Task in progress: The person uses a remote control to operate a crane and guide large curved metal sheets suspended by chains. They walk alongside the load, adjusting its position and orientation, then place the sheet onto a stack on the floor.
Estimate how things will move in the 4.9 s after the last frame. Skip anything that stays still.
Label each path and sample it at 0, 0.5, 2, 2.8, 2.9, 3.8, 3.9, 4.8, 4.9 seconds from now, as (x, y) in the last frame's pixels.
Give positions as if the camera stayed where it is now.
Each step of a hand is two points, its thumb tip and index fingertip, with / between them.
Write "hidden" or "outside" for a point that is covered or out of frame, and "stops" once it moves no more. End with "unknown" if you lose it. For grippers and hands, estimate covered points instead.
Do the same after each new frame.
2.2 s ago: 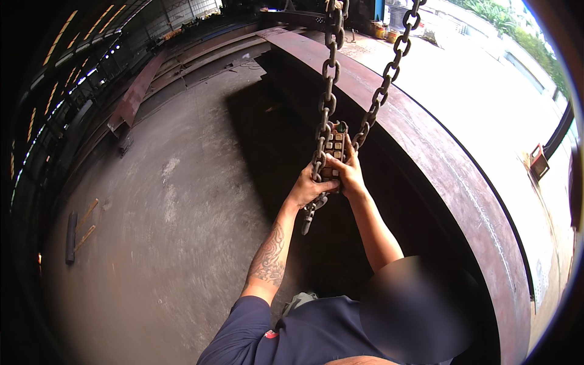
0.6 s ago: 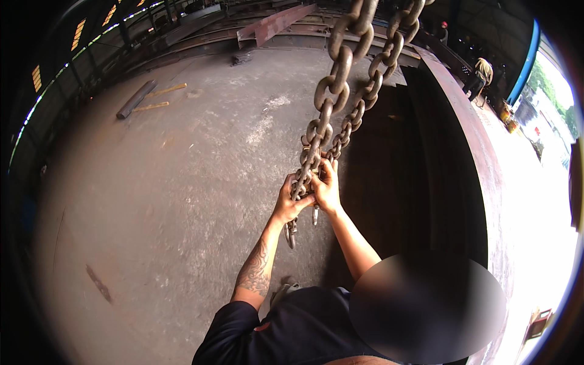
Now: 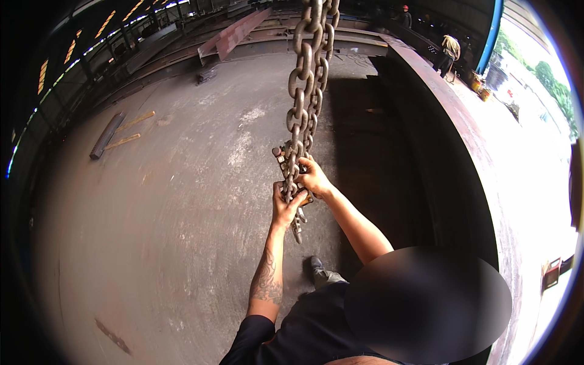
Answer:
crane remote control: (290, 172) (291, 145) (273, 107) (340, 156) (339, 155) (298, 103) (299, 106) (267, 76) (261, 76)
steel chain with hook: (298, 114) (328, 85) (240, 63) (190, 69) (190, 69) (164, 63) (163, 62) (176, 63) (176, 62)
steel chain with hook: (316, 105) (346, 73) (272, 56) (190, 69) (190, 69) (164, 63) (163, 62) (176, 62) (176, 62)
left hand: (305, 192)/(291, 186) (303, 165)/(291, 158) (269, 112)/(259, 106) (224, 80)/(212, 87) (223, 80)/(211, 87) (205, 76)/(201, 78) (205, 75)/(201, 77) (199, 65)/(195, 67) (198, 63)/(194, 65)
right hand: (292, 178)/(290, 163) (290, 152)/(289, 144) (273, 110)/(275, 101) (336, 154)/(339, 158) (336, 152)/(339, 156) (294, 103)/(296, 104) (295, 105)/(297, 106) (264, 78)/(266, 78) (259, 77)/(260, 78)

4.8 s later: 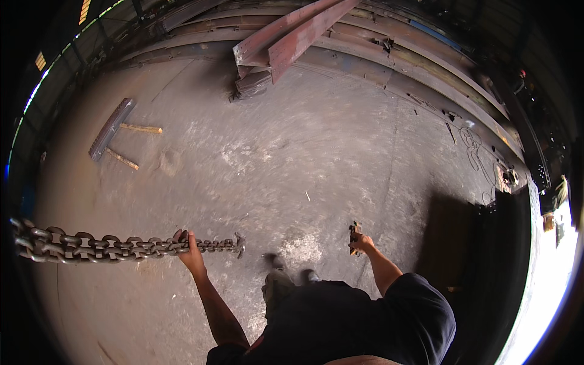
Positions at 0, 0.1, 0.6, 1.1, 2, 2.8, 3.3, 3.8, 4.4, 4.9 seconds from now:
crane remote control: (355, 238) (344, 229) (316, 217) (296, 176) (247, 117) (247, 106) (255, 114) (249, 116) (237, 98) (200, 50)
steel chain with hook: (123, 253) (123, 243) (112, 200) (123, 163) (150, 118) (146, 60) (177, 37) (194, 31) (173, 39) (188, 28)
steel chain with hook: (123, 244) (123, 234) (111, 191) (122, 160) (151, 117) (148, 59) (179, 36) (196, 29) (176, 38) (189, 27)
left hand: (189, 233)/(181, 231) (187, 222)/(178, 219) (171, 178)/(164, 173) (153, 149)/(147, 149) (148, 110)/(143, 111) (171, 66)/(166, 65) (194, 55)/(193, 56) (202, 52)/(201, 52) (197, 54)/(195, 53) (198, 48)/(196, 48)
right hand: (349, 247)/(352, 238) (339, 237)/(342, 229) (309, 221)/(314, 216) (287, 181)/(293, 178) (239, 118)/(246, 117) (240, 115)/(249, 103) (246, 122)/(258, 112) (238, 123)/(251, 115) (235, 98)/(239, 101) (202, 53)/(204, 49)

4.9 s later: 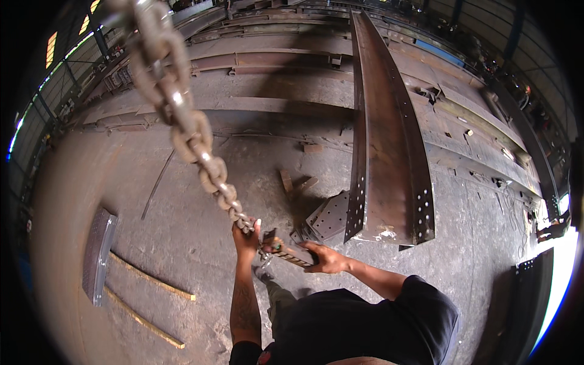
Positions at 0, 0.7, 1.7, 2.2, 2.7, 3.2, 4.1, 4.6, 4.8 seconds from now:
crane remote control: (289, 254) (275, 148) (336, 69) (342, 65) (348, 74) (349, 67) (344, 55) (356, 55) (357, 51)
steel chain with hook: (196, 146) (372, 92) (365, 53) (366, 49) (364, 67) (374, 53) (350, 48) (361, 49) (363, 46)
steel chain with hook: (199, 141) (389, 95) (368, 51) (369, 46) (365, 66) (376, 52) (350, 47) (361, 48) (363, 45)
left hand: (258, 223)/(251, 220) (262, 201)/(260, 190) (201, 197)/(192, 199) (190, 155)/(185, 158) (234, 105)/(233, 107) (215, 93)/(212, 93) (271, 84)/(270, 85) (270, 73)/(269, 75) (260, 75)/(257, 75)
right hand: (307, 272)/(298, 247) (267, 170)/(285, 155) (327, 80)/(343, 76) (333, 74)/(345, 72) (338, 82)/(348, 80) (338, 74)/(349, 73) (332, 59)/(344, 59) (346, 59)/(355, 59) (347, 54)/(357, 56)

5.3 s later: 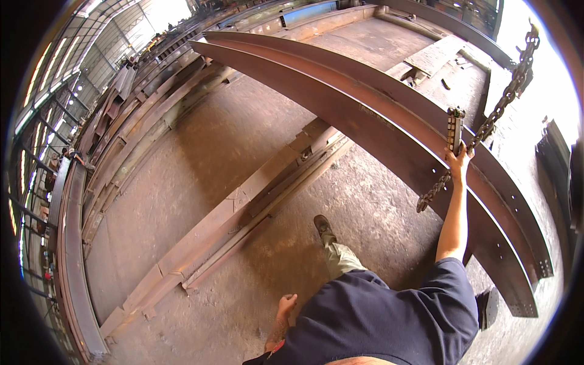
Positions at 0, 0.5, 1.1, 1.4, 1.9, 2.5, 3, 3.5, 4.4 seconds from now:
crane remote control: (454, 131) (393, 87) (326, 58) (316, 56) (323, 50) (294, 56) (271, 56) (264, 62) (246, 61)
steel chain with hook: (485, 128) (430, 72) (349, 41) (339, 39) (339, 39) (315, 39) (305, 39) (302, 39) (249, 32)
steel chain with hook: (488, 129) (433, 73) (350, 42) (340, 39) (340, 38) (315, 39) (306, 40) (305, 38) (250, 33)
left hand: (296, 295)/(295, 297) (258, 225)/(255, 228) (234, 188)/(224, 189) (243, 157)/(236, 155) (261, 113)/(259, 114) (274, 56)/(283, 57) (265, 52)/(272, 50) (261, 59)/(267, 57) (248, 63)/(249, 64)
right hand: (447, 149)/(461, 139) (390, 104)/(400, 91) (328, 73)/(335, 61) (319, 70)/(325, 57) (315, 60)/(326, 54) (284, 65)/(298, 59) (267, 68)/(279, 65) (260, 73)/(270, 65) (245, 63)/(249, 58)

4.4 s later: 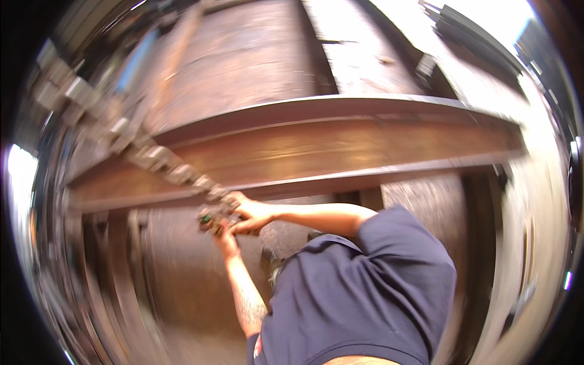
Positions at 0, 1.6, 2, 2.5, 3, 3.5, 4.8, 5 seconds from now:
crane remote control: (217, 222) (262, 223) (271, 220) (268, 221) (265, 224) (268, 218) (250, 217) (246, 222)
steel chain with hook: (146, 153) (153, 192) (151, 192) (188, 159) (191, 153) (177, 145) (170, 145) (176, 146)
steel chain with hook: (155, 155) (272, 172) (289, 167) (275, 161) (269, 136) (275, 118) (261, 130) (235, 131)
left hand: (223, 222)/(221, 217) (227, 223)/(224, 220) (218, 221)/(214, 218) (215, 211)/(218, 208) (220, 207)/(216, 207) (219, 207)/(217, 208) (195, 171)/(196, 176) (196, 169)/(196, 171)
right hand: (233, 234)/(217, 213) (263, 229)/(268, 213) (270, 222)/(276, 207) (259, 222)/(273, 207) (258, 222)/(269, 212) (262, 219)/(270, 207) (246, 222)/(252, 204) (240, 226)/(245, 209)

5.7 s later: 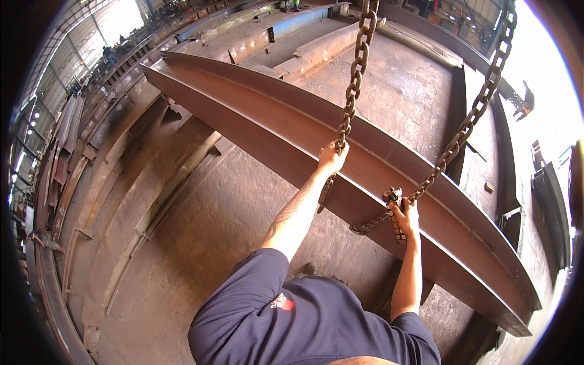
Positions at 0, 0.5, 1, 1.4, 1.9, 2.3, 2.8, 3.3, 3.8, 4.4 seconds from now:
crane remote control: (397, 214) (384, 217) (395, 185) (379, 186) (380, 207) (391, 206) (384, 219) (399, 215) (397, 208) (398, 207)
steel chain with hook: (350, 105) (334, 79) (315, 93) (324, 99) (347, 117) (358, 113) (359, 124) (346, 146) (341, 128) (335, 125)
steel chain with hook: (454, 146) (422, 144) (432, 130) (397, 126) (412, 159) (432, 155) (419, 179) (423, 188) (424, 180) (420, 177)
long rusty steel I-beam: (360, 169) (360, 169) (408, 199) (402, 202) (360, 191) (355, 180) (356, 191) (364, 190) (369, 176) (378, 156)
left hand: (346, 145)/(342, 144) (344, 138)/(345, 137) (334, 128)/(334, 125) (337, 122)/(338, 119) (355, 129)/(352, 124) (362, 128)/(359, 123) (368, 120)/(359, 126) (364, 102)/(356, 107) (355, 84)/(350, 90) (346, 88)/(340, 97)
right hand: (391, 204)/(401, 198) (377, 218)/(390, 207) (389, 190)/(401, 180) (369, 193)/(382, 179) (370, 202)/(385, 186) (384, 194)/(399, 182) (374, 212)/(391, 194) (388, 204)/(409, 187) (385, 209)/(407, 184) (381, 205)/(407, 178)

